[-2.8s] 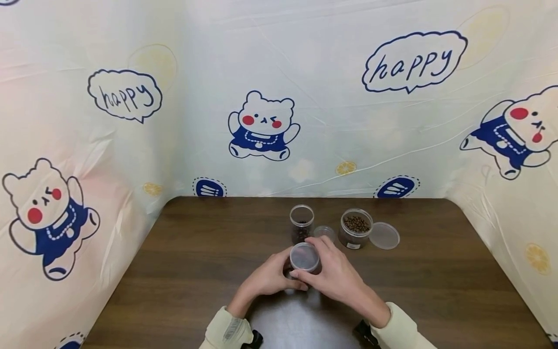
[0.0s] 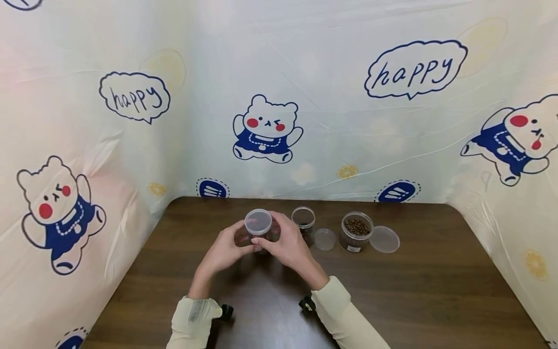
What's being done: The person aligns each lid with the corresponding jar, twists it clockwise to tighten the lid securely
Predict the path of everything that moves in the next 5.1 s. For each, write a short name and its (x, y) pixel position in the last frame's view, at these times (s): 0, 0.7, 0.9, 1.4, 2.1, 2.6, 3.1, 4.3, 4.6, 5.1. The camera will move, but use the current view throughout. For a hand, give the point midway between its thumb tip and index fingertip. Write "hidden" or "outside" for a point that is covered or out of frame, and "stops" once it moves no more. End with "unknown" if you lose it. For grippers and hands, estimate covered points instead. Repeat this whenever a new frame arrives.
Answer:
clear lidded jar of brown beans: (260, 232) (252, 223) stops
left hand: (250, 236) (241, 229) (240, 228) (238, 227) (238, 228) (231, 222) (234, 215) (270, 215) (282, 219) (292, 223)
right hand: (249, 227) (242, 220) (241, 219) (240, 219) (241, 221) (244, 218) (246, 210) (304, 219) (305, 223) (303, 236)

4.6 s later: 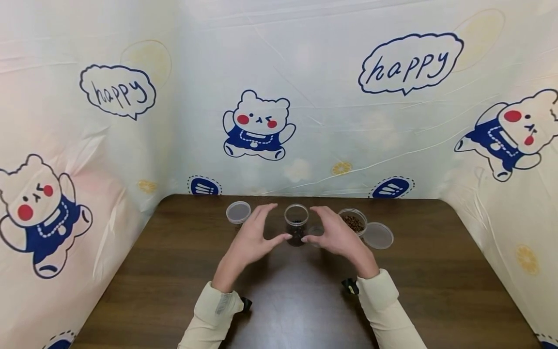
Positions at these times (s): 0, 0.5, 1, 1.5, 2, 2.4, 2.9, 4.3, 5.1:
clear jar of dark beans: (296, 225) (296, 226) (296, 226) (296, 225) (296, 224) (293, 225) (292, 233) (292, 268) (292, 268)
small clear plastic lid: (316, 236) (315, 237) (314, 238) (313, 239) (313, 239) (311, 239) (312, 249) (317, 277) (321, 276)
left hand: (275, 220) (285, 223) (291, 223) (290, 225) (291, 224) (290, 223) (288, 233) (290, 270) (289, 271)
right hand: (299, 223) (296, 235) (299, 237) (301, 235) (303, 235) (302, 236) (300, 248) (307, 276) (315, 278)

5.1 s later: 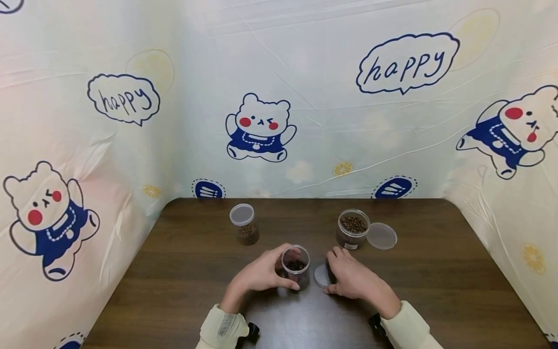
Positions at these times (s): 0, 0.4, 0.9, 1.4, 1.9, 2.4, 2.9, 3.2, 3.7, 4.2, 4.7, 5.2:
small clear plastic lid: (324, 274) (327, 272) (330, 268) (332, 266) (333, 257) (330, 246) (307, 251) (299, 254) stops
right hand: (319, 278) (320, 270) (320, 268) (321, 267) (321, 258) (315, 248) (293, 254) (286, 259) (282, 260) (283, 261) (284, 260) (286, 257)

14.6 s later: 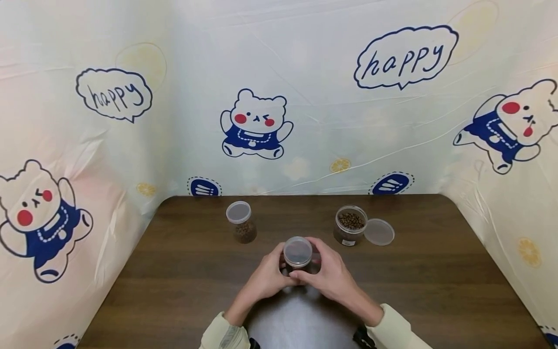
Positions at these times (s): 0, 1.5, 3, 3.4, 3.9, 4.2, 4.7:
clear jar of dark beans: (297, 261) (303, 232) (301, 221) stops
small clear plastic lid: (297, 250) (304, 221) (301, 210) stops
left hand: (292, 264) (295, 237) (293, 225) (295, 225) (289, 218) (291, 214) (308, 217)
right hand: (287, 257) (296, 231) (295, 218) (297, 218) (298, 217) (303, 214) (330, 205)

